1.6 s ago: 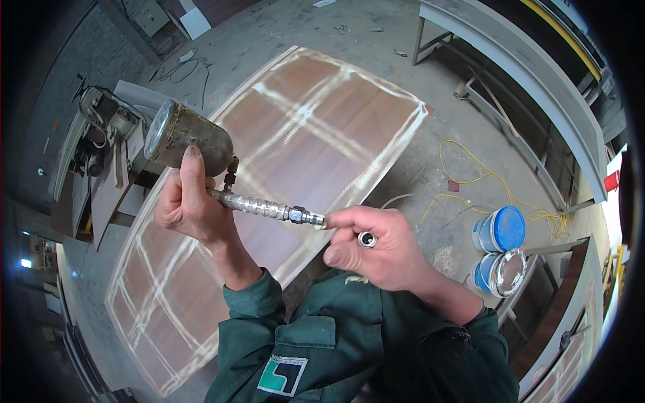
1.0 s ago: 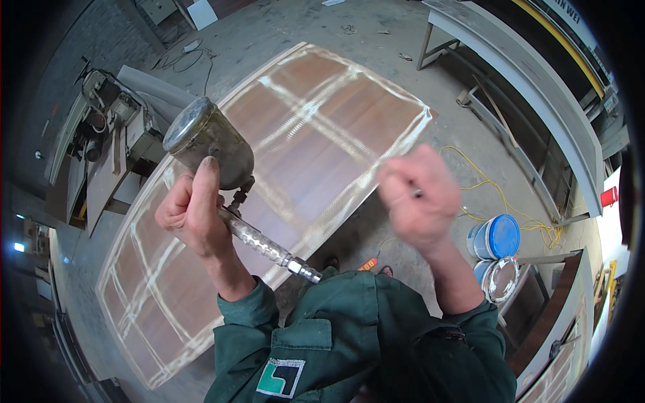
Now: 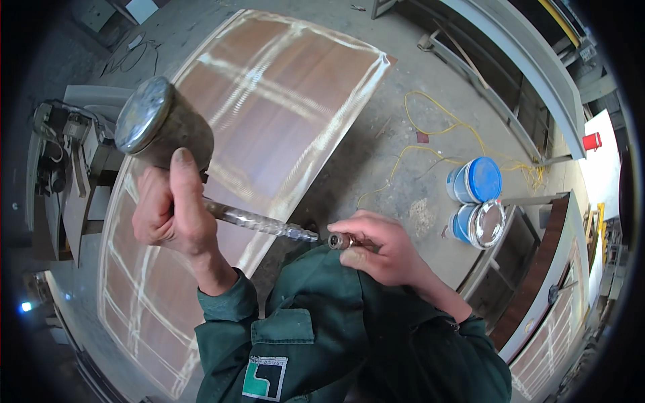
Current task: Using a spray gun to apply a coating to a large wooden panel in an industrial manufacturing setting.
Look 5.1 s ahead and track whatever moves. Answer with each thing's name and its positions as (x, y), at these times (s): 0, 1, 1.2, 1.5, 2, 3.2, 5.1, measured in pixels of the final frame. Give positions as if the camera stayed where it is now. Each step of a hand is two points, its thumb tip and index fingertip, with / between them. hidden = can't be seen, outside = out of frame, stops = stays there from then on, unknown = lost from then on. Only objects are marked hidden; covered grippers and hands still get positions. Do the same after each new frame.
metal spray gun with paint cup: (186, 166) (80, 167) (89, 174) (99, 151) (225, 137) (499, 121) outside
air hose with metal coupler: (343, 241) (296, 224) (301, 227) (312, 203) (396, 217) hidden (439, 4)
left hand: (179, 152)/(192, 189) (77, 155)/(103, 212) (75, 157)/(104, 211) (155, 168)/(161, 203) (259, 155)/(263, 193) (529, 180)/(521, 162) outside
right hand: (342, 255)/(332, 226) (285, 234)/(285, 198) (283, 233)/(276, 196) (305, 234)/(279, 184) (427, 178)/(425, 179) (484, 166)/(478, 153) outside

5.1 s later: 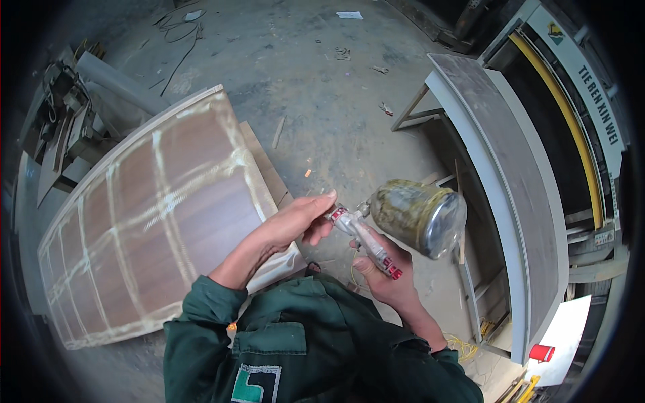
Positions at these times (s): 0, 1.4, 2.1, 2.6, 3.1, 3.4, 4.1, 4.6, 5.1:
metal spray gun with paint cup: (388, 227) (398, 223) (388, 215) (379, 207) (385, 213) (388, 210) (400, 217) (418, 247) (398, 241)
air hose with metal coupler: (355, 280) (349, 304) (347, 307) hidden hidden hidden hidden hidden hidden
left hand: (333, 195)/(331, 225) (350, 284)/(347, 286) (343, 280)/(341, 276) (344, 282)/(354, 274) (367, 287)/(366, 277) (372, 281)/(372, 270) (390, 286)/(392, 275) (390, 315)/(396, 301) (376, 305)/(379, 293)
right hand: (351, 264)/(359, 230) (355, 239)/(357, 245) (348, 238)/(349, 230) (340, 251)/(357, 218) (348, 236)/(361, 203) (354, 234)/(365, 202) (363, 237)/(373, 207) (377, 255)/(390, 227) (348, 251)/(360, 224)

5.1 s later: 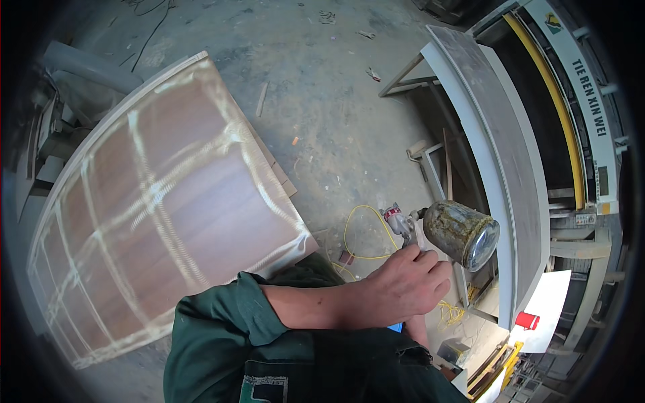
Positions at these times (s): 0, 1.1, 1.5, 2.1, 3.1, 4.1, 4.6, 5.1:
metal spray gun with paint cup: (431, 230) (432, 210) (435, 200) (457, 208) (435, 194) (449, 178) (476, 166) (446, 169)
air hose with metal coupler: hidden hidden hidden hidden (393, 282) (394, 271) (405, 253) (404, 266)
left hand: (421, 297)/(425, 285) (415, 270)/(421, 260) (452, 261)/(475, 218) (461, 225)/(467, 180) (382, 259)/(387, 252) (393, 258)/(394, 258) (404, 217)/(416, 232) (395, 228)/(400, 238)
right hand: (382, 241)/(391, 211) (394, 246)/(408, 219) (383, 244)/(399, 224) (386, 245)/(394, 237) (405, 224)/(401, 236) (422, 212)/(411, 204) (441, 189)/(426, 200) (411, 198)/(411, 209)

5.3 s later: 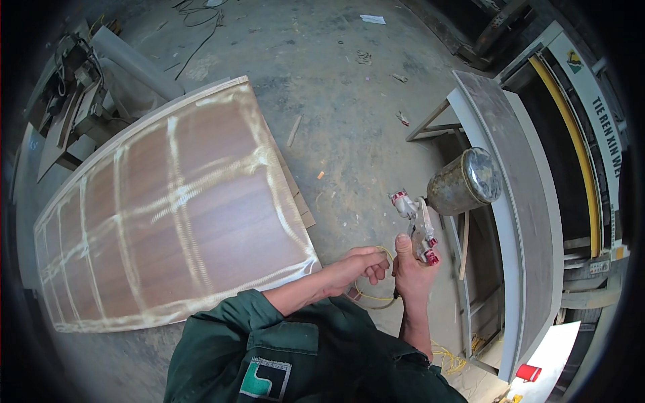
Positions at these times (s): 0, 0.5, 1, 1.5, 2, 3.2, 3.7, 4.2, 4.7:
metal spray gun with paint cup: (435, 205) (422, 214) (405, 206) (362, 185) (339, 194) (301, 243) (186, 166) (138, 261) (130, 129)
air hose with metal coupler: (393, 297) (386, 301) (377, 290) (351, 280) (329, 282) (306, 328) (213, 276) (169, 211) (151, 175)
large brown wooden panel with pale grid stripes: (166, 205) (166, 205) (166, 205) (166, 205) (131, 222) (128, 242) (172, 225) stops
left hand: (383, 255)/(386, 268) (357, 244)/(348, 250) (311, 241)/(305, 253) (220, 248)/(221, 255) (178, 302)/(189, 309) (205, 313)/(207, 317) (138, 279)/(139, 281) (162, 288)/(149, 276) (142, 217)/(135, 205)
right hand: (401, 234)/(402, 245) (389, 247)/(393, 250) (379, 235)/(382, 226) (340, 222)/(344, 211) (321, 226)/(323, 217) (297, 270)/(292, 281) (182, 198)/(194, 213) (139, 284)/(143, 279) (132, 143)/(138, 148)

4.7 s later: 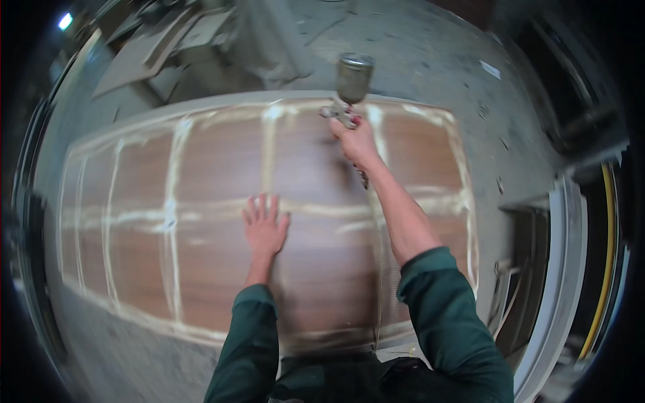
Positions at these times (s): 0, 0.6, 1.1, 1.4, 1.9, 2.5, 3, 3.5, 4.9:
metal spray gun with paint cup: (348, 101) (505, 224) (447, 343) (365, 323) (215, 230) (112, 186) (63, 178) (59, 259) (73, 259)
air hose with metal coupler: (364, 179) (489, 280) (424, 299) (365, 310) (248, 311) (134, 244) (76, 206) (69, 287) (72, 298)
left hand: (293, 215)/(281, 194) (331, 171)/(321, 152) (409, 323)/(423, 306) (275, 335)/(266, 314) (161, 307)/(147, 297) (122, 262)/(114, 251) (81, 226)/(78, 221) (85, 241)/(80, 231) (70, 250)/(66, 243)
right hand: (344, 121)/(349, 132) (492, 239)/(489, 247) (430, 364)/(431, 356) (360, 355)/(358, 335) (214, 261)/(226, 265) (112, 207)/(121, 213) (64, 188)/(69, 192) (62, 270)/(65, 262) (71, 274)/(76, 274)

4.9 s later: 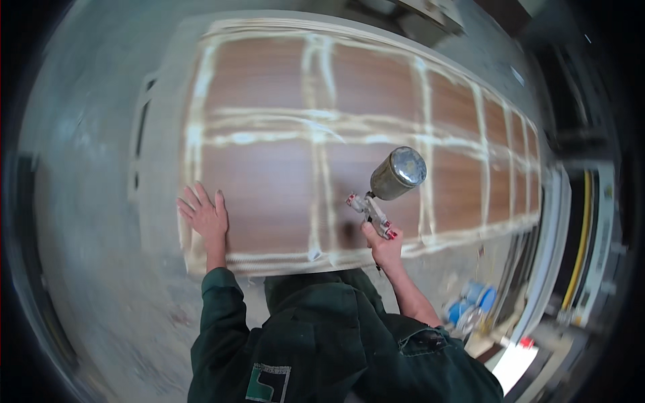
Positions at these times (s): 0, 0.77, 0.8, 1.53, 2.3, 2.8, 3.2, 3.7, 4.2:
metal spray gun with paint cup: (383, 196) (444, 295) (452, 294) (518, 246) (526, 229) (469, 230) (406, 251) (310, 228) (316, 225)
air hose with metal coupler: (379, 268) (465, 269) (467, 269) (501, 267) (491, 261) (483, 256) hidden hidden hidden
left hand: (220, 194)/(198, 183) (412, 252)/(424, 238) (419, 248)/(430, 234) (484, 235)/(490, 220) (488, 234)/(497, 216) (423, 276)/(409, 276) (367, 317)/(362, 314) (279, 303)/(278, 298) (334, 248)/(323, 174)
right hand: (363, 227)/(365, 223) (428, 299)/(423, 302) (436, 297)/(431, 300) (513, 244)/(509, 247) (521, 237)/(520, 236) (470, 248)/(469, 237) (413, 269)/(409, 256) (326, 264)/(313, 242) (299, 260)/(303, 234)

